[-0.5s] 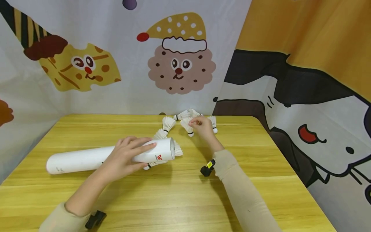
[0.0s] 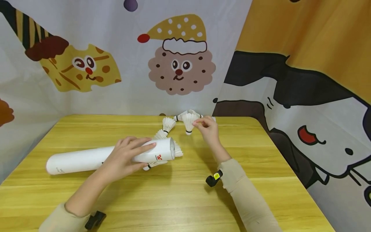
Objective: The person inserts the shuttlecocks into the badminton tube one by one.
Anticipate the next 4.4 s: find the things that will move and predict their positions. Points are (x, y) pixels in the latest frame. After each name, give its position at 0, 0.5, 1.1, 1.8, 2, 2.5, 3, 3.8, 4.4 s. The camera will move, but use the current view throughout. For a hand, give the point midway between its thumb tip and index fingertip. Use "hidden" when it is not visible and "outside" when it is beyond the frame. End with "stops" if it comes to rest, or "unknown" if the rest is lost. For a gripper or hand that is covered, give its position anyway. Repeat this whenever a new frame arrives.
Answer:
white feather shuttlecock: (189, 123) (188, 126) (180, 138) (177, 141) (175, 142) (172, 143) hidden hidden hidden
right hand: (195, 123) (197, 128) (189, 142) (185, 148) (181, 151) (173, 153) (171, 154) (175, 145) (182, 145)

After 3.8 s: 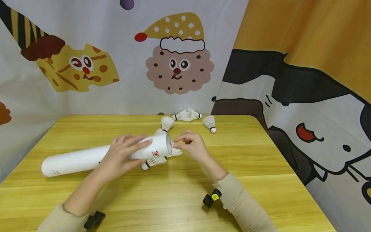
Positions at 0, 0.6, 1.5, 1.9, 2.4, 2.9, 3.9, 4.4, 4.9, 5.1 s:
white feather shuttlecock: (175, 151) (175, 151) (175, 151) (174, 150) (175, 147) (180, 136) (177, 137) (170, 143) stops
right hand: (174, 144) (181, 144) (182, 154) (182, 154) (184, 150) (192, 140) (192, 141) (181, 151) (174, 154) (172, 154)

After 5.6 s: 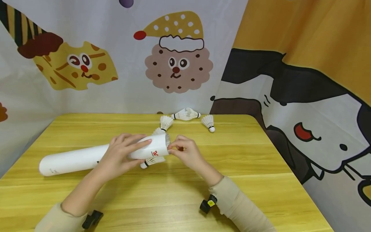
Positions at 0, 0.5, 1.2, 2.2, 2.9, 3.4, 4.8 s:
white feather shuttlecock: (208, 123) (208, 123) (208, 123) (208, 123) (208, 123) (208, 122) (215, 131)
right hand: (169, 151) (167, 151) (177, 142) (207, 123) (209, 118) (210, 117) (217, 123)

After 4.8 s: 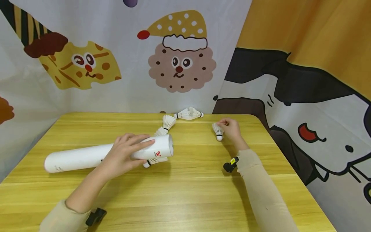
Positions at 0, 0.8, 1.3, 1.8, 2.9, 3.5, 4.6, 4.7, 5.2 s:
white feather shuttlecock: (218, 131) (211, 122) (206, 122) (195, 130) (176, 140) (173, 143) hidden hidden hidden
right hand: (220, 123) (219, 121) (216, 124) (205, 133) (182, 148) (175, 153) (169, 150) stops

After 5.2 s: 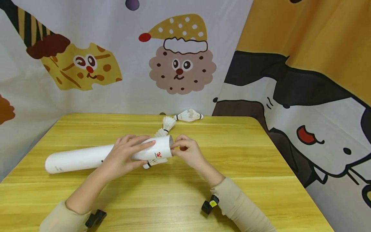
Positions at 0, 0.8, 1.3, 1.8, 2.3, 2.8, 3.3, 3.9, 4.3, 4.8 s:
white feather shuttlecock: (169, 124) (169, 124) (169, 124) (169, 124) (168, 124) (167, 127) (168, 128) (174, 128) (180, 128) (187, 130)
right hand: (171, 150) (181, 130) (179, 123) (177, 123) (174, 123) (175, 128) (176, 131) (183, 131) (189, 132) (197, 135)

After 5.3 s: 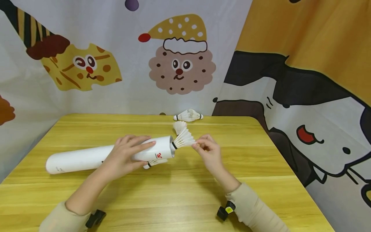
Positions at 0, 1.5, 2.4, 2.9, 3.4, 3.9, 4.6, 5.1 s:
white feather shuttlecock: (183, 140) (172, 144) hidden hidden hidden hidden hidden hidden
right hand: (194, 145) (173, 153) (172, 152) (174, 146) (183, 128) (185, 124) (185, 128) (188, 131)

